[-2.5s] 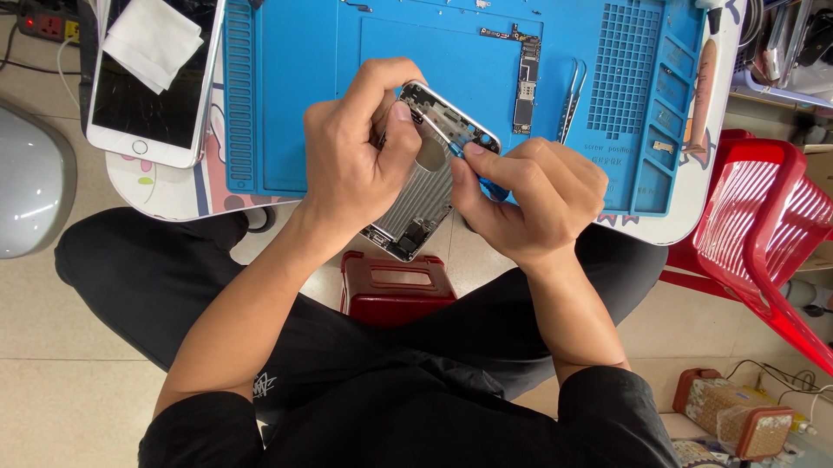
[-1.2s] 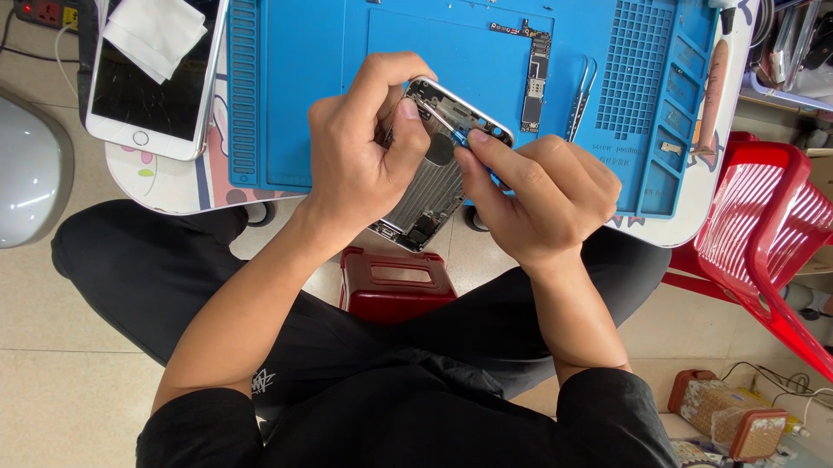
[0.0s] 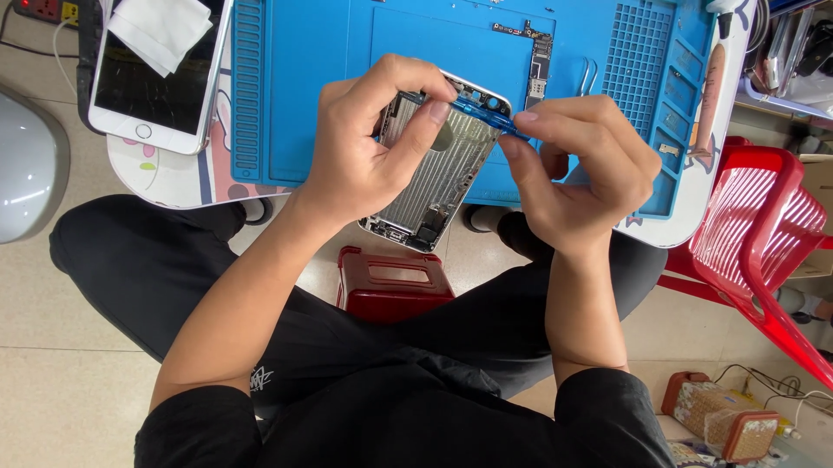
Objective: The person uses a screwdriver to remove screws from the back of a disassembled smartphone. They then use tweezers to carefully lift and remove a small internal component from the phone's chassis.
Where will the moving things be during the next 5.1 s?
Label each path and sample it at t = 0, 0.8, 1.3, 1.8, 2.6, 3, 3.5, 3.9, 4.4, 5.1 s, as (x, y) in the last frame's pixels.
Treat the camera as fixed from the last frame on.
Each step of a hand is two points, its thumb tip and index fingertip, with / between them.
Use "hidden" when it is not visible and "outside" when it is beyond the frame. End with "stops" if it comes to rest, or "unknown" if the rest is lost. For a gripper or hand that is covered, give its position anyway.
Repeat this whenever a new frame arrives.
blue screwdriver: (495, 120) (495, 120) (488, 116) (493, 113) (489, 119) (491, 111) (496, 103) (488, 116) (492, 115) (644, 93)
left hand: (442, 99)/(447, 99) (453, 108)/(448, 104) (446, 105)/(436, 76) (454, 106)/(462, 79) (440, 107)/(451, 71) (444, 108)/(452, 69) (444, 99)/(451, 69) (449, 114)/(451, 77) (449, 114)/(452, 78) (398, 90)/(439, 70)
right hand: (510, 129)/(520, 131) (524, 136)/(527, 105) (498, 127)/(519, 123) (515, 126)/(520, 114) (501, 133)/(517, 122) (512, 120)/(518, 113) (510, 114)/(522, 100) (502, 124)/(517, 122) (510, 121)/(517, 118) (673, 120)/(689, 97)

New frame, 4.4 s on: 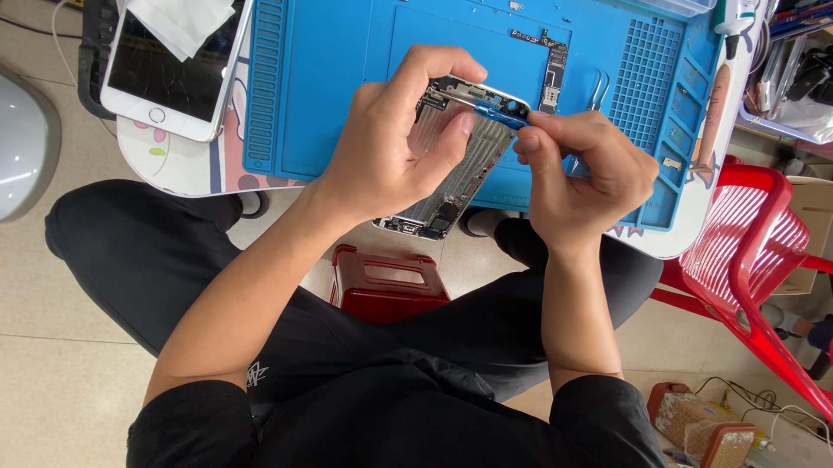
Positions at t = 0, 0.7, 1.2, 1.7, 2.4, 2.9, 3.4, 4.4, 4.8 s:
silver phone chassis: (450, 157) (447, 158) (453, 139) (453, 150) (449, 152) (474, 134) (484, 135) (496, 131) (494, 130)
blue screwdriver: (510, 120) (662, 106) (744, 29) hidden hidden hidden hidden hidden hidden
left hand: (470, 116)/(475, 81) (424, 89)/(464, 72) (455, 75)/(449, 50) (468, 80)/(449, 80) (472, 89)/(449, 88) (468, 86)/(459, 81) (472, 92)/(457, 94) (464, 93)/(475, 65) (463, 93)/(478, 74)
right hand: (529, 126)/(534, 124) (691, 134)/(705, 112) (747, 38)/(765, 35) unknown

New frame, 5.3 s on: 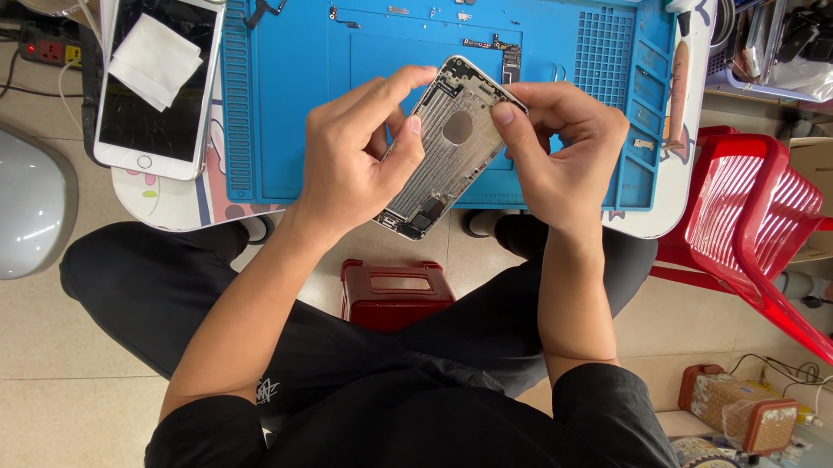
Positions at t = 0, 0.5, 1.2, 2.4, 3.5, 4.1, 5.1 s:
silver phone chassis: (449, 147) (443, 141) (440, 143) (435, 149) (408, 105) (404, 116) (388, 107)
curved metal tweezers: (558, 74) (558, 74) (558, 74) (558, 74) (558, 74) (552, 116) outside
left hand: (418, 113)/(434, 80) (412, 110)/(430, 75) (413, 107)/(428, 67) (409, 106)/(416, 90) (403, 53)/(408, 54) (417, 72)/(421, 68) (419, 137)/(418, 153)
right hand: (501, 103)/(501, 96) (496, 95)/(494, 90) (491, 95)/(487, 85) (496, 91)/(493, 70) (584, 66)/(569, 62) (546, 105)/(563, 129) outside

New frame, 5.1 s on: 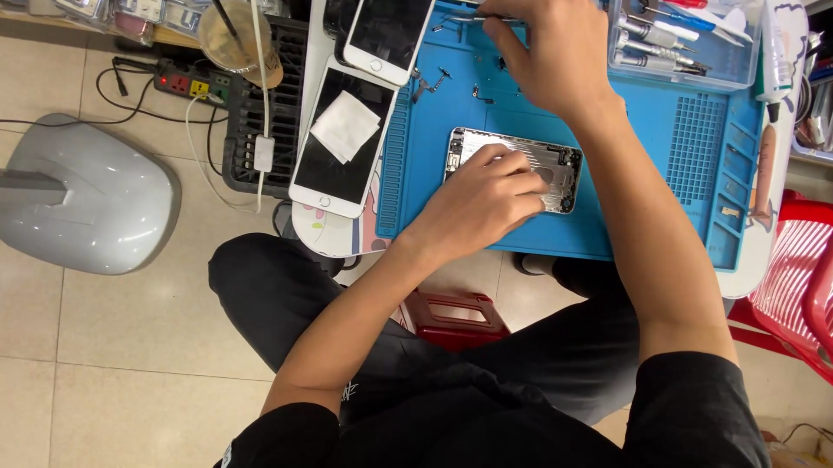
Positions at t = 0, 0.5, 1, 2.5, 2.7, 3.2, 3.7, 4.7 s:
curved metal tweezers: (482, 17) (480, 28) (565, 153) (580, 169) (571, 171) (572, 172) (594, 188) (594, 203)
tiny metal component: (439, 27) (442, 31) (517, 141) (530, 157) (534, 162) (535, 164) (553, 186) (555, 206)
left hand: (532, 197)/(527, 210) (541, 210)/(537, 205) (530, 167)/(528, 128) (523, 161)/(536, 152) (526, 162)/(539, 155) (532, 166)/(538, 161) (522, 218)/(520, 196) (535, 205)/(532, 210)
right hand: (490, 20)/(488, 14) (490, 24)/(490, 20) (577, 154)/(565, 149) (590, 166)/(581, 165) (583, 167)/(572, 166) (590, 166)/(580, 169) (607, 182)/(597, 187) (600, 198)/(591, 202)

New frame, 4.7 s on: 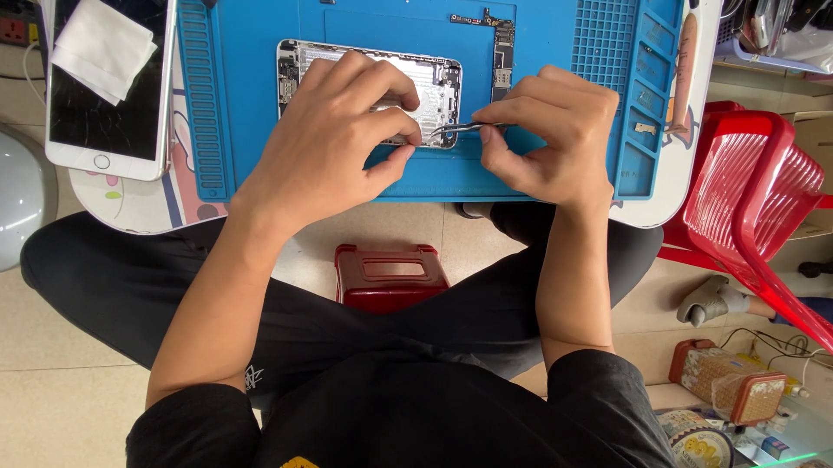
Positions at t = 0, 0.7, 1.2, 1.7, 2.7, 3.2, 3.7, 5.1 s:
curved metal tweezers: (479, 125) (466, 131) (463, 131) (463, 131) (574, 67) (563, 73) (561, 50) (469, 121)
black flex cable: hidden hidden hidden hidden hidden (212, 3) outside (424, 98)
right hand: (483, 118)/(474, 124) (473, 121)/(467, 131) (469, 120)/(461, 128) (472, 120)/(465, 131) (576, 64)/(565, 56) (556, 71)/(548, 66) (588, 51)/(572, 35) (454, 116)/(446, 111)

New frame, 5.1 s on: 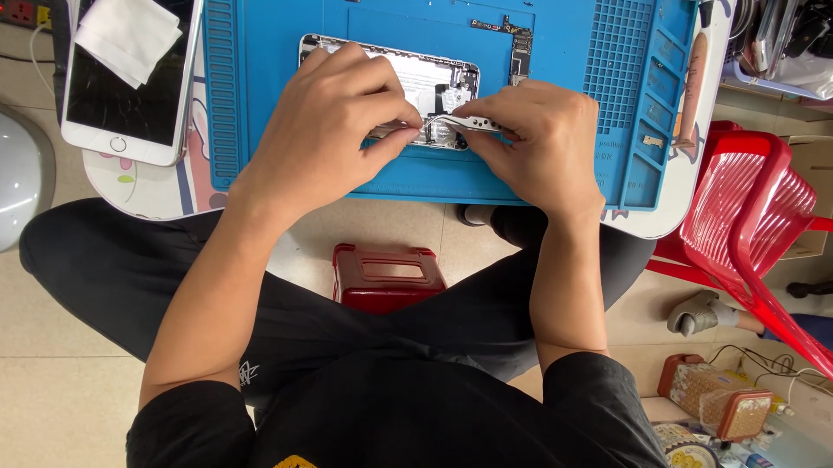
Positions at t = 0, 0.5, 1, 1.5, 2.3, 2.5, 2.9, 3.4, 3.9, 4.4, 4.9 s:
curved metal tweezers: (484, 125) (483, 127) (502, 132) (532, 101) (504, 119) (500, 124) (507, 126) (499, 126) (504, 119) (524, 123) (517, 120)
left hand: (419, 127)/(409, 124) (426, 145)/(411, 137) (425, 138)/(417, 138) (418, 132)/(417, 137) (424, 133)/(426, 135) (424, 132)/(433, 128) (425, 136)/(447, 130) (424, 135)/(443, 127) (423, 134)/(440, 127) (423, 135)/(444, 128) (426, 135)/(448, 129)
right hand: (469, 119)/(463, 114) (480, 129)/(463, 118) (483, 131)/(487, 129) (520, 100)/(520, 94) (503, 119)/(492, 113) (500, 124)/(488, 116) (509, 123)/(494, 119) (506, 126)/(489, 119) (508, 118)/(491, 110) (507, 117)/(510, 118) (500, 111)/(503, 117)

